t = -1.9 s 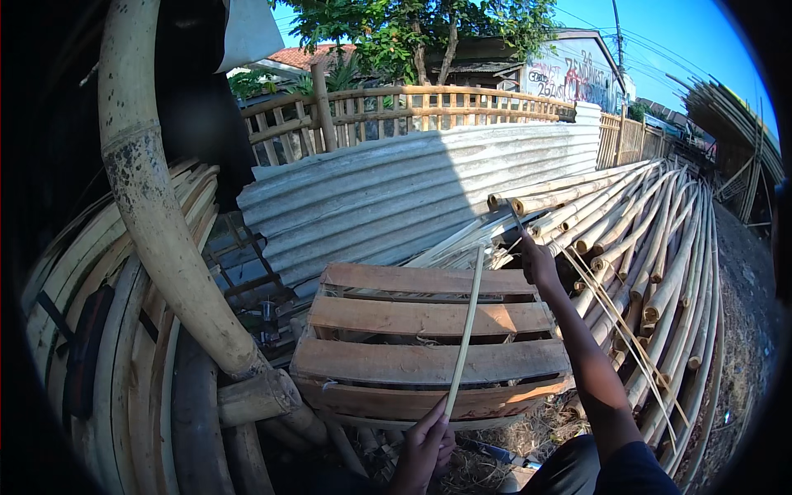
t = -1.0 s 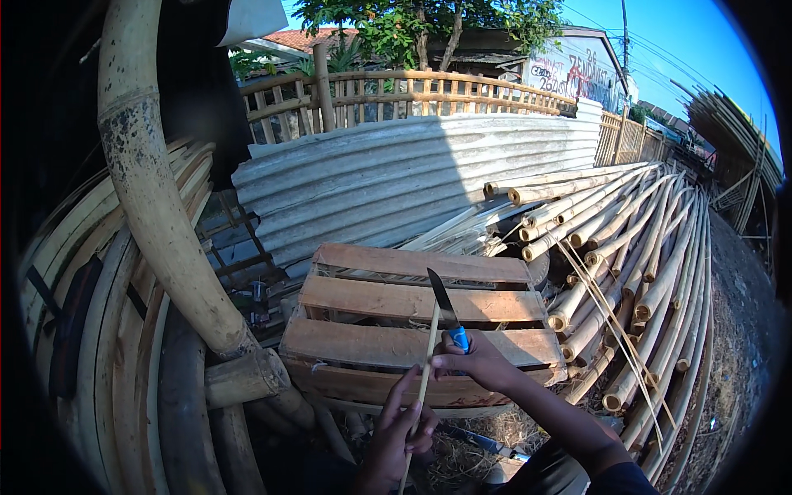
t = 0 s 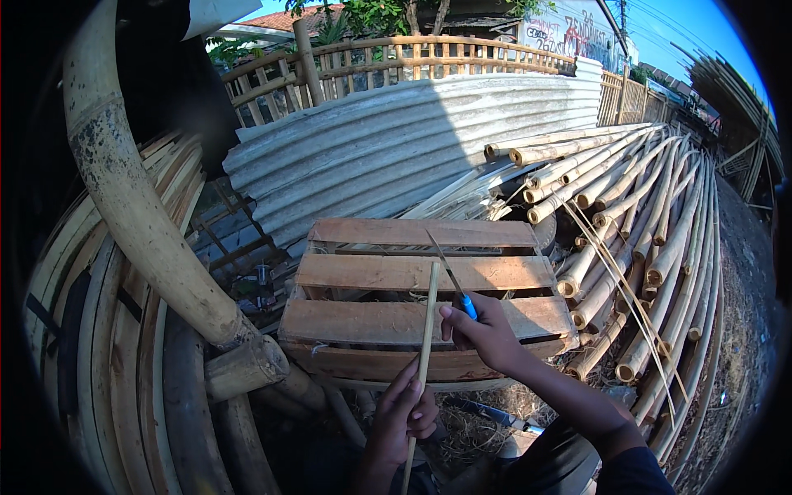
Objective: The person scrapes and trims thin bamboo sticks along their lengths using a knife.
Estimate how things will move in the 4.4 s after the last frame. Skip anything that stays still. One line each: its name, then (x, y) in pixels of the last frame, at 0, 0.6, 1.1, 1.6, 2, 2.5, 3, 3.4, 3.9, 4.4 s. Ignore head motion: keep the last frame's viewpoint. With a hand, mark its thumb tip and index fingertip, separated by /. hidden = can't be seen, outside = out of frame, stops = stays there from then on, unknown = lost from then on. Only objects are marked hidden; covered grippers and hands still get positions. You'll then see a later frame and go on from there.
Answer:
thin bamboo stick: (423, 371) (402, 376) (419, 367) (426, 370) (426, 360) (415, 343) (396, 333) (388, 319) (404, 314) (438, 317)
knife with blue handle: (460, 292) (410, 336) (420, 353) (451, 287) (433, 318) (424, 269) (453, 205) (429, 212) (421, 254) (451, 245)
left hand: (418, 382)/(424, 355) (393, 376)/(405, 358) (418, 380)/(422, 358) (425, 377)/(429, 354) (419, 369)/(431, 349) (406, 341)/(419, 320) (388, 335)/(401, 311) (379, 322)/(392, 299) (392, 327)/(409, 304) (430, 323)/(441, 302)
right hand: (441, 312)/(456, 325) (417, 358)/(436, 370) (423, 360)/(449, 355) (445, 295)/(465, 308) (432, 323)/(455, 329) (424, 281)/(451, 296) (454, 207)/(476, 237) (391, 255)/(430, 250) (419, 261)/(430, 287) (450, 261)/(471, 271)

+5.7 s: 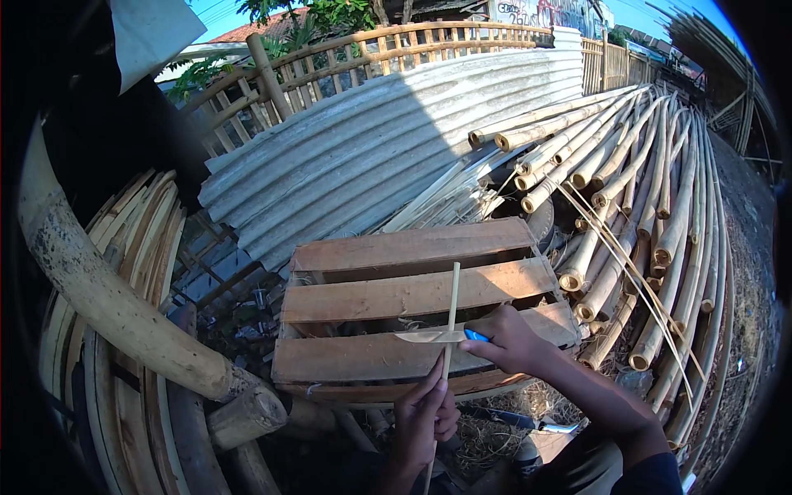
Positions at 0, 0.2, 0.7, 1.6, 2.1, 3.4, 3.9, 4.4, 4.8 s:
thin bamboo stick: (445, 370) (431, 368) (430, 379) (428, 377) (440, 382) (446, 384) (439, 383) (424, 385) (425, 387)
knife with blue handle: (457, 335) (466, 292) (450, 325) (447, 336) (465, 299) (483, 269) (451, 354) (506, 265) (434, 361)
left hand: (439, 385)/(439, 354) (431, 379)/(433, 351) (429, 389)/(429, 358) (427, 385)/(427, 355) (439, 393)/(436, 360) (446, 393)/(445, 360) (438, 391)/(436, 360) (416, 383)/(422, 354) (417, 381)/(432, 398)
right hand: (467, 310)/(487, 323) (469, 300)/(487, 322) (446, 336)/(468, 337) (453, 341)/(473, 347) (459, 308)/(481, 315) (479, 287)/(502, 292) (451, 359)/(481, 345) (504, 273)/(510, 295) (435, 360)/(462, 348)

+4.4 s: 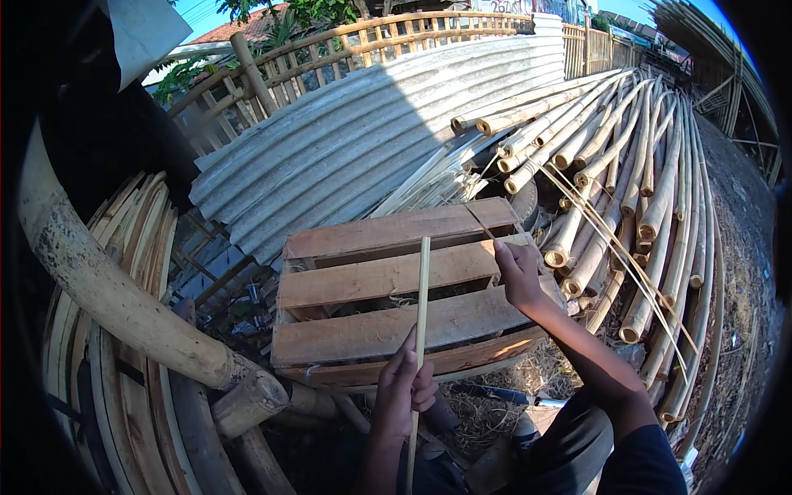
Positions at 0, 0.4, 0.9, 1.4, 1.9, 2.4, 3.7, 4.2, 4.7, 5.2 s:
knife with blue handle: (493, 238) (428, 333) (429, 305) (441, 271) (435, 323) (445, 274) (428, 339) (440, 291) (463, 270) (419, 330)
left hand: (412, 352)/(416, 325) (413, 351)/(428, 368) (419, 356)/(428, 374) (425, 354)/(434, 373) (412, 349)/(422, 370) (418, 357)/(431, 380) (417, 353)/(428, 376) (418, 354)/(429, 376) (423, 351)/(431, 371) (421, 355)/(430, 363)
right hand: (491, 245)/(498, 267) (429, 331)/(454, 319) (427, 316)/(453, 306) (436, 286)/(461, 290) (437, 332)/(461, 324) (434, 312)/(461, 313) (426, 346)/(454, 332) (434, 307)/(460, 301) (463, 275)/(481, 285) (418, 338)/(447, 323)

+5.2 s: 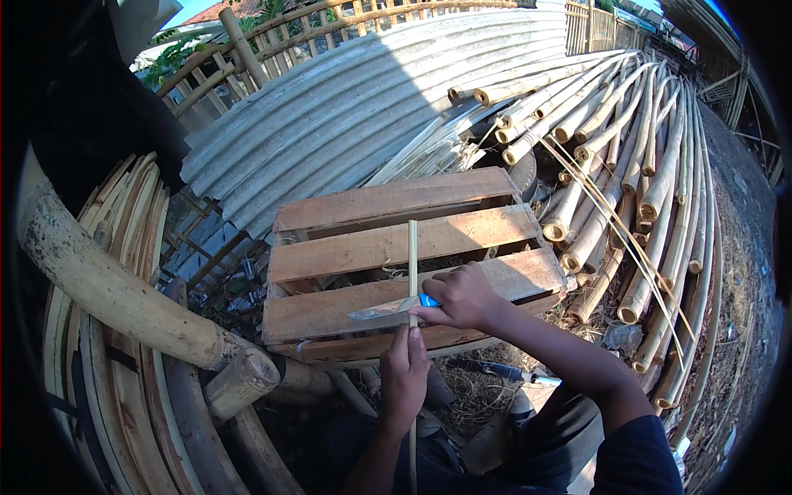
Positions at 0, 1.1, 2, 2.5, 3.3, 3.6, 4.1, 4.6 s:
thin bamboo stick: (413, 334) (402, 337) (407, 325) (410, 334) (421, 336) (420, 338) (397, 340) (411, 343)
knife with blue handle: (413, 303) (430, 273) (478, 206) (406, 299) (428, 285) (443, 239) (461, 226) (408, 319)
left hand: (415, 330)/(425, 337) (387, 334)/(397, 364) (401, 319)/(413, 343) (407, 327)/(418, 349) (423, 333)/(432, 356) (422, 335)/(431, 358) (390, 326)/(404, 342) (408, 333)/(409, 324)
right hand: (412, 312)/(442, 296) (433, 289)/(456, 289) (481, 215)/(496, 238) (407, 303)/(440, 294) (426, 298)/(453, 288) (439, 248)/(466, 258) (467, 229)/(488, 241) (409, 329)/(435, 318)

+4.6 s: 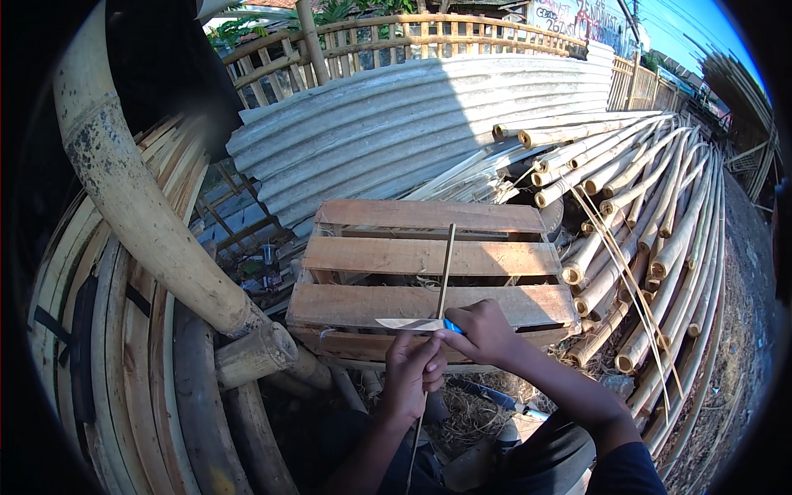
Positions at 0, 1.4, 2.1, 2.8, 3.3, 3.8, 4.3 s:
thin bamboo stick: (436, 346) (408, 340) (390, 361) (390, 334) (393, 338) stops
knife with blue handle: (437, 324) (459, 313) stops
phone in black and red case: (84, 349) (84, 349) (90, 371) (100, 314) (98, 283) (96, 281) (90, 376)
left hand: (436, 336)/(436, 329) (401, 311)/(421, 315) (383, 304)/(400, 306) (387, 306)/(404, 307) (389, 307)/(407, 309) (391, 305)/(409, 307) (386, 309)/(405, 307)
right hand: (436, 333)/(458, 329) (428, 269)/(430, 224) (93, 314)/(77, 316) (102, 263)/(103, 268) (105, 248)/(107, 254) (107, 258)/(108, 262) (101, 339)/(96, 338)

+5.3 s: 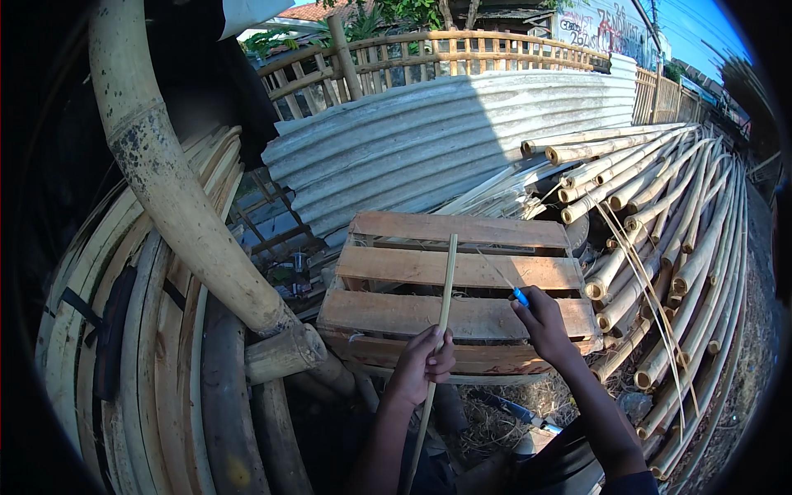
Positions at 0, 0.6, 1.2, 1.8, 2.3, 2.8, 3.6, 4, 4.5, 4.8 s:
thin bamboo stick: (439, 346) (467, 354) (460, 355) (458, 350) (467, 358) (478, 360) (467, 353) (471, 361) (489, 370) (509, 357)
knife with blue handle: (512, 288) (509, 279) (485, 285) (478, 326) (463, 348) (534, 265) (503, 311) (467, 350) (523, 286) (551, 267)
left hand: (438, 328)/(448, 341) (464, 348)/(466, 370) (464, 352)/(466, 370) (457, 347)/(459, 332) (468, 359)/(465, 349) (473, 357)/(489, 358) (455, 353)/(462, 375) (466, 353)/(475, 374) (483, 360)/(498, 374) (504, 378)/(505, 394)
right hand: (516, 302)/(523, 304) (497, 304)/(513, 305) (487, 294)/(509, 297) (483, 333)/(493, 341) (469, 351)/(487, 350) (540, 271)/(536, 298) (504, 317)/(522, 327) (472, 356)/(496, 350) (499, 312)/(520, 316) (544, 277)/(546, 298)

